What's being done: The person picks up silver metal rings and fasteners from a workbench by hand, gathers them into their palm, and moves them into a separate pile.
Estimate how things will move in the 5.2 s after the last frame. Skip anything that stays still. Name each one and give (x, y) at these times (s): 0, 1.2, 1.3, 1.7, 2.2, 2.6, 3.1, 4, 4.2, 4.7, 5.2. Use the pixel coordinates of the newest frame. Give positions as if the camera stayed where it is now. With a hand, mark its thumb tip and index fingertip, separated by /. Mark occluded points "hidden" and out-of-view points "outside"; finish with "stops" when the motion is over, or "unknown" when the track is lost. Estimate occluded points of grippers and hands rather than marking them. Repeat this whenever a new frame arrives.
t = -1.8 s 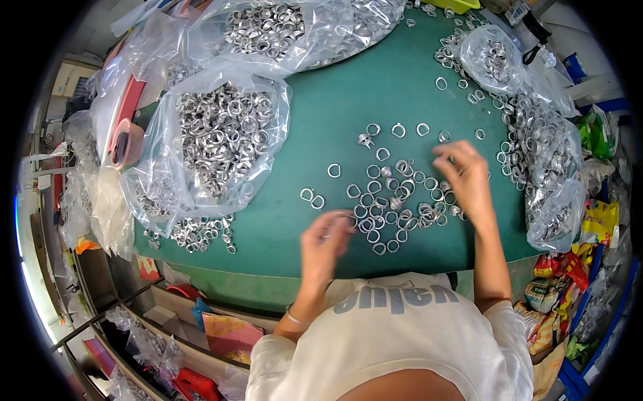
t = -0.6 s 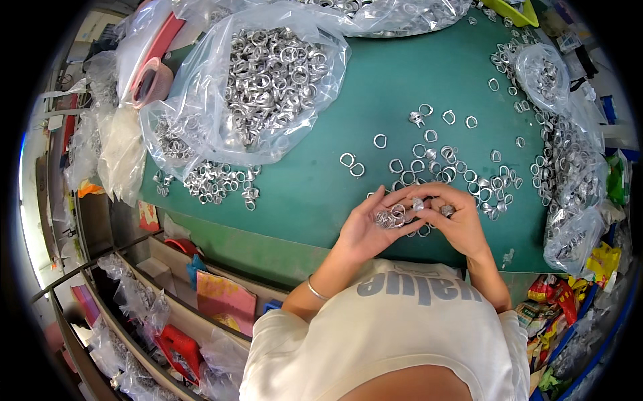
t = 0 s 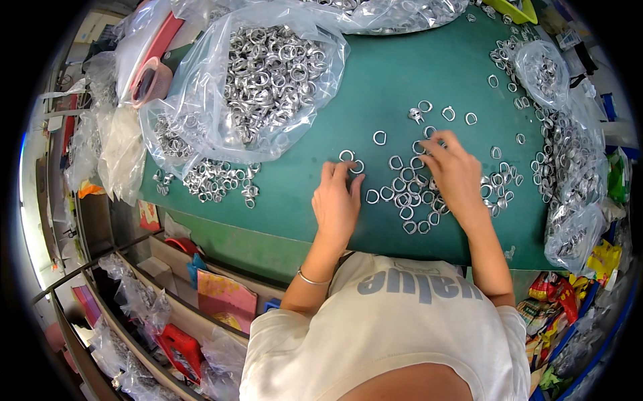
bunch of silver metal rings: hidden (368, 206) (374, 213) (396, 243) (393, 249) (397, 245) (398, 254) (395, 246) (394, 243) (405, 244) (415, 246)
silver metal ring: hidden hidden hidden hidden hidden hidden hidden hidden (485, 200) (435, 230) hidden
left hand: (359, 178)/(352, 166) (386, 196)/(390, 184) (387, 193)/(396, 188) (407, 220)/(418, 233) (405, 227)/(416, 235) (407, 222)/(421, 230) (412, 241)/(421, 243) (413, 252)/(417, 249) (413, 248)/(417, 244) (414, 221)/(430, 224) (424, 224)/(429, 238)
right hand: (431, 159)/(434, 151) (417, 173)/(421, 168) (423, 178)/(426, 173) (420, 197)/(420, 185) (434, 207)/(434, 195) (431, 216)/(434, 210) (420, 204)/(422, 195) (448, 210)/(450, 200) (464, 207)/(466, 202) (446, 236)/(446, 227) (470, 212)/(473, 202)

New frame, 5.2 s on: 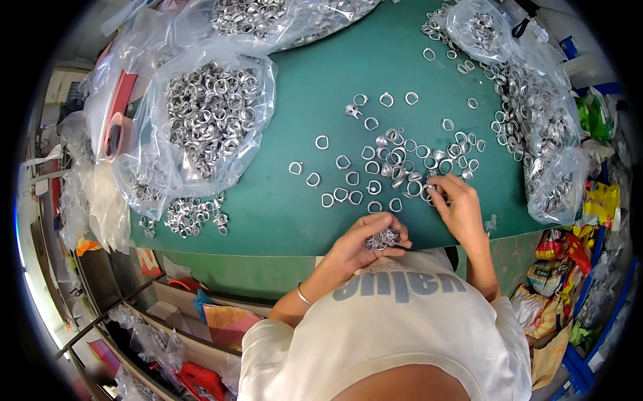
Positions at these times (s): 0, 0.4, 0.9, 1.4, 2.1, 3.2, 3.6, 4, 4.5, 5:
bunch of silver metal rings: (382, 239) (382, 243) (381, 225) (377, 235) (392, 227) hidden hidden hidden hidden hidden
interlocked silver metal rings: hidden (451, 181) (406, 207) (408, 229) (415, 222) hidden hidden hidden hidden hidden
left hand: (386, 215)/(395, 227) (393, 223)/(395, 232) (394, 218)/(401, 206) (398, 239)/(407, 228) (411, 235)/(410, 212) (419, 228)/(426, 217) (412, 228)/(421, 221) (411, 228)/(421, 218) (410, 228)/(421, 218) (413, 223)/(420, 217)
right hand: (434, 191)/(436, 180) (456, 190)/(457, 178) (419, 213)/(416, 207) (407, 246)/(404, 214) (414, 232)/(418, 209) (433, 224)/(439, 226) (438, 227)/(441, 228) (443, 234)/(442, 227) (439, 230)/(440, 228) (443, 235)/(445, 230)

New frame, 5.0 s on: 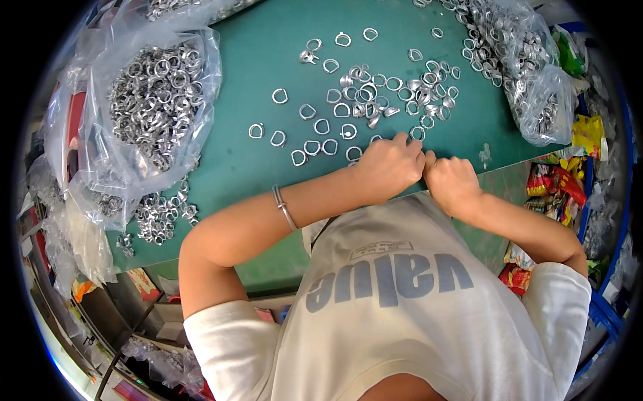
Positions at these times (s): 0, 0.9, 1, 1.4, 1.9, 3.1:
bunch of silver metal rings: hidden hidden (398, 128) (411, 150) (405, 156) (378, 113)
interlocked silver metal rings: hidden (416, 158) (427, 145) (445, 142) (437, 138) (454, 49)
left hand: (400, 168)/(407, 159) (406, 154)/(411, 147) (417, 141)/(418, 137) (440, 148)/(437, 149) (442, 166)/(435, 138) (383, 86)/(393, 87)
right hand: (435, 176)/(436, 170) (425, 160)/(436, 161) (430, 146)/(438, 148) (445, 156)/(442, 123) (458, 148)/(435, 131) (458, 52)/(458, 50)

